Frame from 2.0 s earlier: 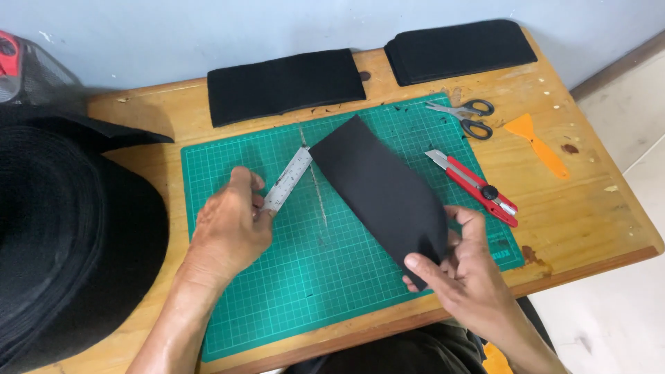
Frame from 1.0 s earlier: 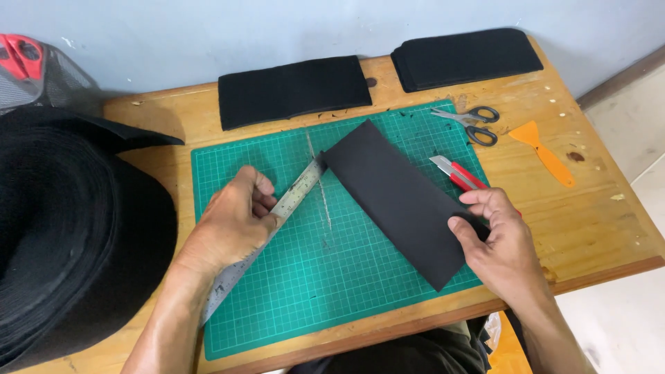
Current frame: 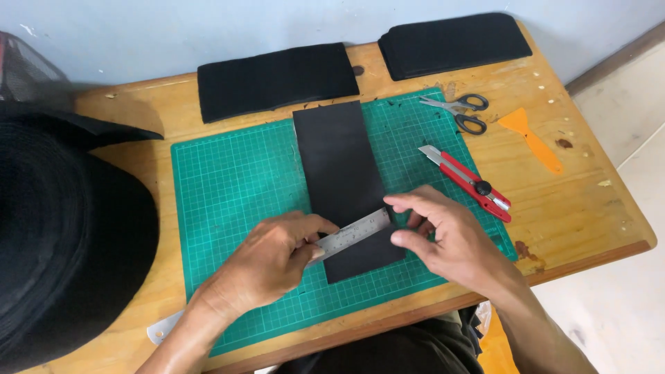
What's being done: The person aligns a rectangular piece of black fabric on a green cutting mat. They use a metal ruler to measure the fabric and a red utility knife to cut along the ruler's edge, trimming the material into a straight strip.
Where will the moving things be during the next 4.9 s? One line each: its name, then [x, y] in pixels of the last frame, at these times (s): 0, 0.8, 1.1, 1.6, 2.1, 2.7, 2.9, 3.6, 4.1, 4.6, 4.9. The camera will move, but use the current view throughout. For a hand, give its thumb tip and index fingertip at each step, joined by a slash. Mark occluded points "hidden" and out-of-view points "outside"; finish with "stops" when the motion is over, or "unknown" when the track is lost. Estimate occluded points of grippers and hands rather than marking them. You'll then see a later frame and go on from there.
left hand: [315, 247]/[336, 231] [306, 268]/[338, 240] [318, 274]/[325, 250] [312, 277]/[319, 253] [312, 277]/[319, 257] [308, 279]/[324, 254] [306, 279]/[325, 254] [312, 273]/[329, 249] stops
right hand: [393, 240]/[383, 202] [385, 252]/[371, 229] [387, 252]/[371, 229] [386, 256]/[370, 224] [390, 252]/[372, 228] [394, 246]/[371, 227] [399, 239]/[372, 225] [398, 240]/[374, 225] [393, 225]/[376, 209] [396, 234]/[383, 222] [393, 237]/[383, 223]

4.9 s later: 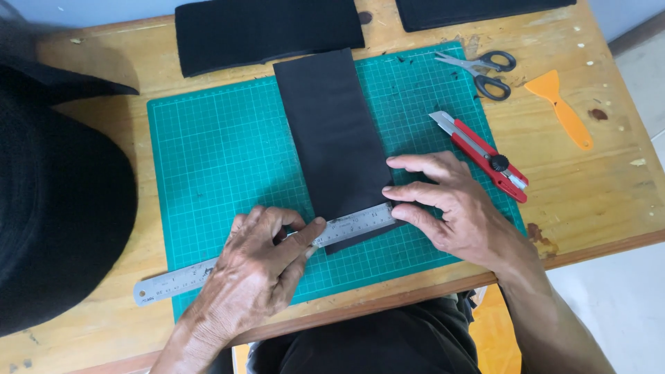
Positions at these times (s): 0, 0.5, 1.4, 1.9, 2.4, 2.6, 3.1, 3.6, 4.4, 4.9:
left hand: [304, 252]/[322, 221] [306, 250]/[319, 222] [303, 252]/[312, 226] [301, 253]/[311, 229] [299, 254]/[313, 229] [299, 254]/[313, 228] [302, 254]/[310, 230] [303, 255]/[309, 232] [302, 255]/[311, 231] [299, 253]/[322, 233]

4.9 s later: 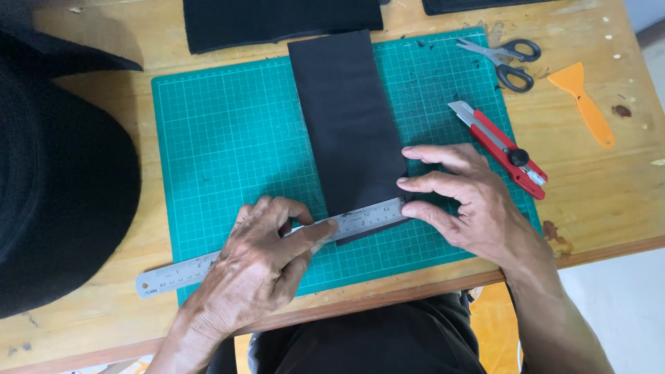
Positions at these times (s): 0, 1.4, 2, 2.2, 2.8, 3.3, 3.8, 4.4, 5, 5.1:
left hand: [310, 245]/[335, 225] [313, 245]/[330, 225] [311, 244]/[331, 227] [311, 244]/[332, 228] [312, 246]/[333, 227] [312, 245]/[334, 226] [315, 246]/[334, 225] [313, 244]/[332, 227] [323, 243]/[334, 220] [341, 236]/[350, 220]

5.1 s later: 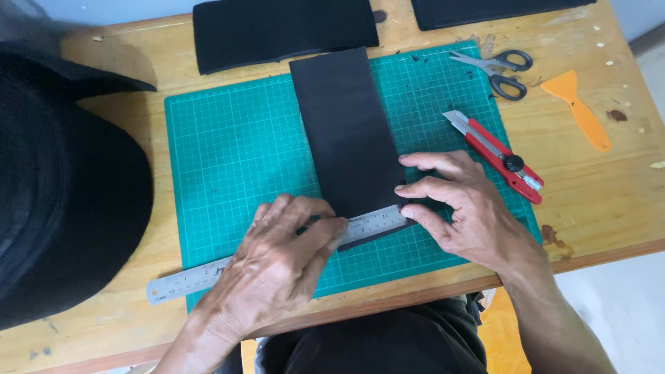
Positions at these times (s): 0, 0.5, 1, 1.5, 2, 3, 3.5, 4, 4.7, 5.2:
red utility knife: [495, 156] [495, 156] [494, 147] [455, 264] [444, 264] [432, 277] hidden hidden hidden hidden
left hand: [338, 241]/[347, 226] [364, 232]/[399, 224] [378, 223]/[388, 235] [384, 229]/[383, 238] [386, 226]/[391, 234] [384, 225]/[396, 230] [360, 217]/[391, 228] [366, 214]/[382, 231] [376, 230]/[392, 232] [381, 232]/[379, 206]
right hand: [403, 210]/[397, 195] [405, 210]/[399, 187] [483, 157]/[490, 120] [445, 272]/[433, 217] [439, 272]/[424, 222] [425, 280]/[418, 219] [424, 288]/[414, 219] [426, 285]/[413, 218] [428, 283]/[417, 218] [430, 279]/[414, 220]

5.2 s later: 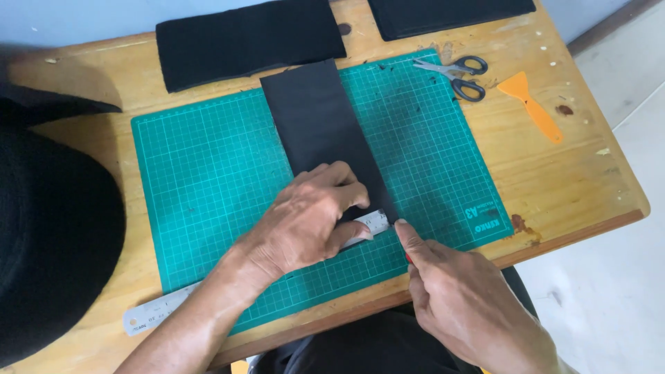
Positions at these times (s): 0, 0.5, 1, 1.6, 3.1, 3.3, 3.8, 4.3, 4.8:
black rectangular fabric piece: [327, 149] [327, 149] [327, 149] [327, 149] [327, 149] [340, 169] [345, 172] [335, 191] [328, 201]
metal ruler: [260, 270] [243, 261] [240, 260] [242, 262] [252, 237] [252, 242] [252, 246] [305, 178] [339, 178]
red utility knife: hidden [413, 259] [411, 259] [424, 270] [469, 164] stops
left hand: [366, 234]/[362, 208] [375, 221]/[377, 200] [374, 218]/[373, 198] [376, 219]/[375, 200] [350, 201]/[347, 184] [303, 237]/[290, 194] [288, 235]/[284, 226] [313, 123]/[294, 112] [338, 154]/[322, 115]
right hand: [417, 275]/[396, 219] [418, 274]/[397, 218] [417, 278]/[397, 220] [431, 284]/[410, 225] [407, 217]/[397, 221] [408, 243]/[407, 244] [407, 254]/[408, 255] [403, 268]/[397, 273] [376, 300]/[381, 267]

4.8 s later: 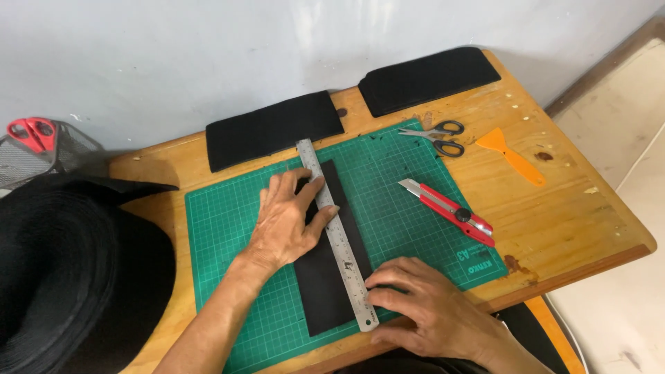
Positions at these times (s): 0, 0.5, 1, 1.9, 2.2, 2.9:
metal ruler: [335, 231] [337, 231] [340, 234] [338, 242] stops
left hand: [336, 211]/[322, 181] [336, 219]/[326, 179] [339, 222]/[327, 182] [336, 231]/[325, 190] [337, 237]/[325, 193] [335, 237]/[324, 190]
right hand: [365, 333]/[371, 305] [360, 335]/[365, 304] [362, 339]/[371, 311] [369, 347]/[374, 319] [369, 261]/[360, 244] [338, 170]/[331, 177]

